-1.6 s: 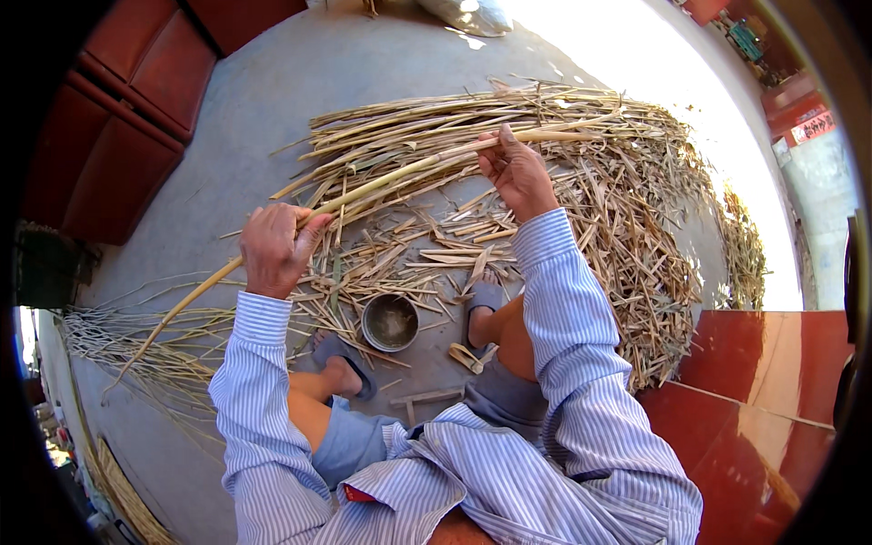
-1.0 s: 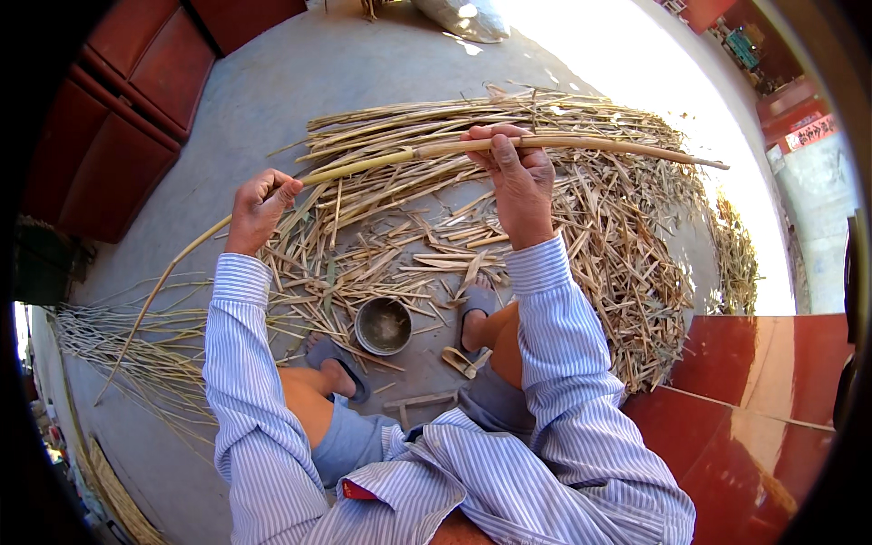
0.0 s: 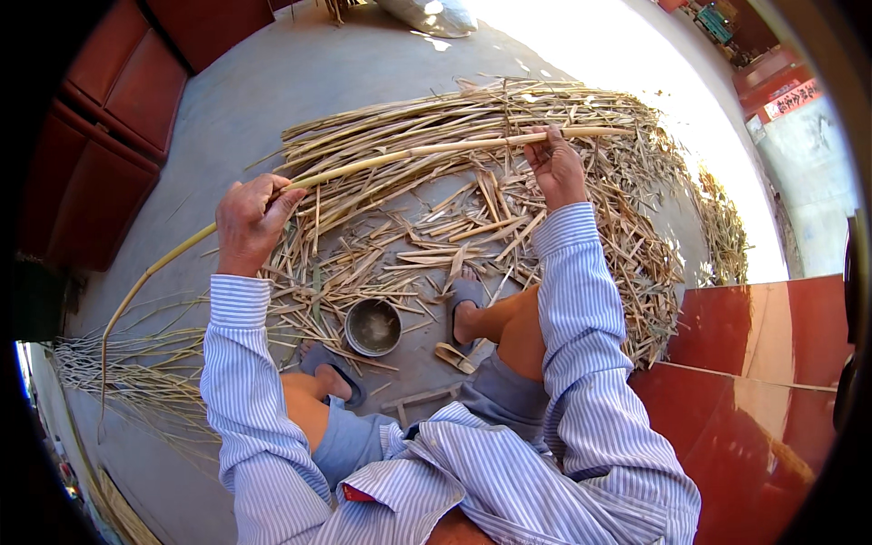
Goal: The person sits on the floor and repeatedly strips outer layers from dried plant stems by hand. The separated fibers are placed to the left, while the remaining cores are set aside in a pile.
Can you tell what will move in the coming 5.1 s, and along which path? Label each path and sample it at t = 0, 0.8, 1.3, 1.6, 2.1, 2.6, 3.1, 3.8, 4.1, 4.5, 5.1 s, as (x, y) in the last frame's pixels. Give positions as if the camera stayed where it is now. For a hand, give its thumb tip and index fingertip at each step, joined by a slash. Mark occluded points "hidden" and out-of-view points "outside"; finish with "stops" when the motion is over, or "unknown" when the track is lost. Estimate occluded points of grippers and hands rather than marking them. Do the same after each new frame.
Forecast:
long yellow reed stem: (320, 178) (312, 184) (342, 163) (329, 174) (290, 206) (315, 184) (317, 183) (334, 195) (324, 186) (312, 185) (164, 295)
left hand: (304, 191)/(287, 190) (271, 201)/(256, 207) (296, 184)/(277, 186) (273, 197)/(253, 198) (253, 224)/(235, 226) (248, 215)/(239, 223) (252, 213)/(242, 223) (303, 209)/(286, 220) (288, 203)/(272, 213) (283, 198)/(256, 198) (303, 223)/(277, 220)
right hand: (551, 126)/(540, 128) (593, 172)/(578, 174) (513, 120)/(500, 121) (560, 129)/(549, 132) (583, 137)/(554, 133) (629, 137)/(615, 107) (625, 120)/(610, 124) (580, 118)/(574, 91) (580, 121)/(564, 101) (566, 125)/(549, 127) (560, 138)/(543, 139)

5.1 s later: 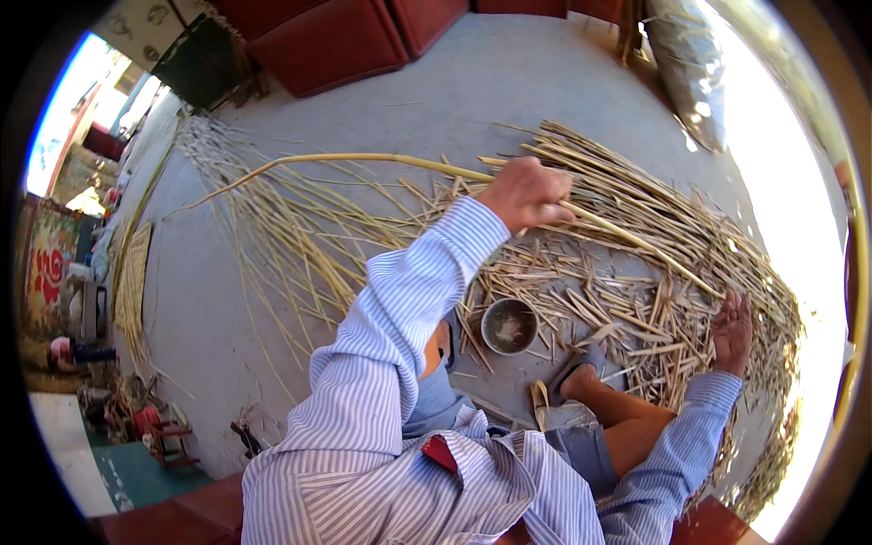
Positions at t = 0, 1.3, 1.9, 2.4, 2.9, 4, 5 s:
long yellow reed stem: (456, 172) (406, 152) (371, 224) (364, 232) (375, 244) stops
left hand: (570, 218)/(552, 198) (497, 184)/(494, 189) (507, 242)/(504, 238) (513, 246)/(524, 234) (516, 250)/(522, 238) (504, 278)/(506, 258) (498, 282)/(502, 262)
right hand: (746, 298)/(734, 289) (641, 258)/(635, 261) (493, 252)/(492, 257) (497, 256)/(497, 260) (495, 264)/(496, 269) (646, 313)/(651, 310) (625, 257)/(627, 252)

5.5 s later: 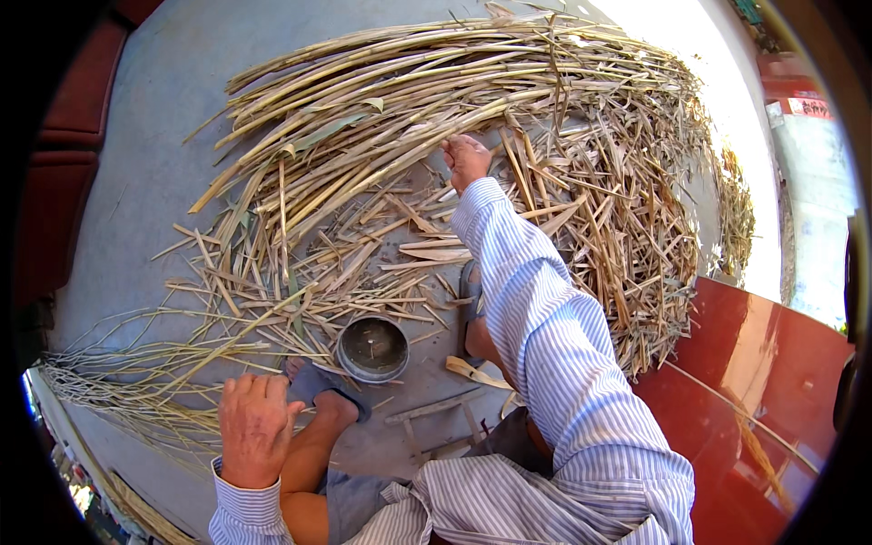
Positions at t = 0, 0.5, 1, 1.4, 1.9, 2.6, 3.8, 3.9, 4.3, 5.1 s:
long dried reed stem with tan sheath: (402, 161) (413, 149) (425, 157) (293, 286) (318, 280) (321, 226) (293, 245) (297, 255) (273, 214) (304, 203)
left hand: (300, 411)/(283, 386) (304, 408)/(289, 382) (295, 376)/(272, 354) (272, 375)/(236, 359) (290, 387)/(229, 369) (250, 346)/(225, 336) (231, 348)/(212, 339) (244, 359)/(223, 343) (114, 307)/(116, 299) (194, 322)/(175, 339)
right hand: (451, 136)/(451, 136) (482, 108)/(483, 112) (528, 115)/(520, 125) (442, 186)/(432, 209) (449, 180)/(429, 204) (482, 149)/(454, 159) (552, 131)/(511, 132) (562, 131)/(530, 136) (515, 139)/(482, 141) (487, 132)/(466, 160)

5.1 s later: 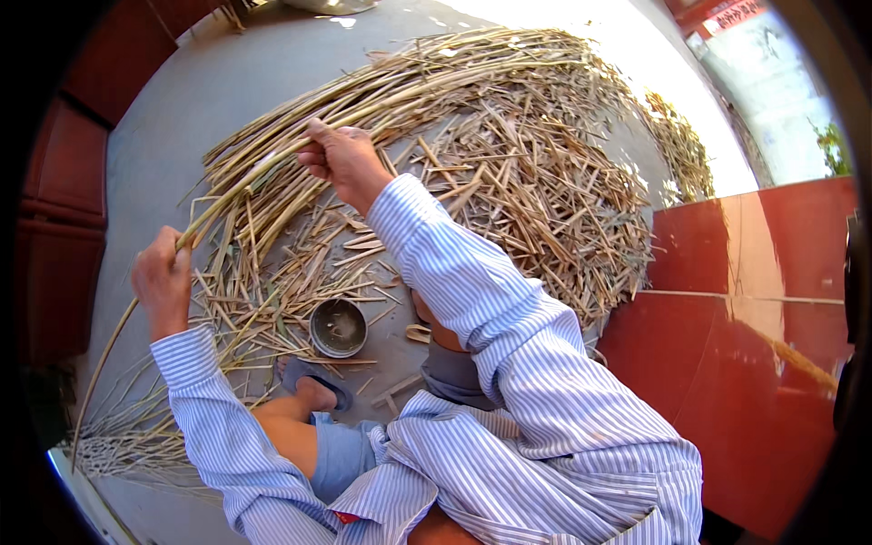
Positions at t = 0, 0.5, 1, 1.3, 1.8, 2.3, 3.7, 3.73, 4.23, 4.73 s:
long dried reed stem with tan sheath: (245, 183) (250, 178) (252, 183) (256, 190) (210, 212) (223, 208) (243, 204) (244, 203) (217, 215) (227, 221)
left hand: (193, 235)/(182, 248) (226, 201)/(216, 202) (232, 209)/(219, 206) (247, 202)/(234, 207) (195, 242)/(189, 246) (201, 225)/(197, 226) (239, 217)/(223, 216) (240, 216)/(224, 217) (215, 228)/(211, 248) (217, 242)/(203, 251)
right hand: (313, 123)/(310, 140) (314, 133)/(301, 144) (318, 130)/(312, 146) (271, 168)/(265, 180) (377, 73)/(366, 75) (342, 98)/(335, 104) (301, 136)/(287, 149) (298, 138)/(285, 151) (262, 146)/(250, 149) (280, 146)/(277, 161)

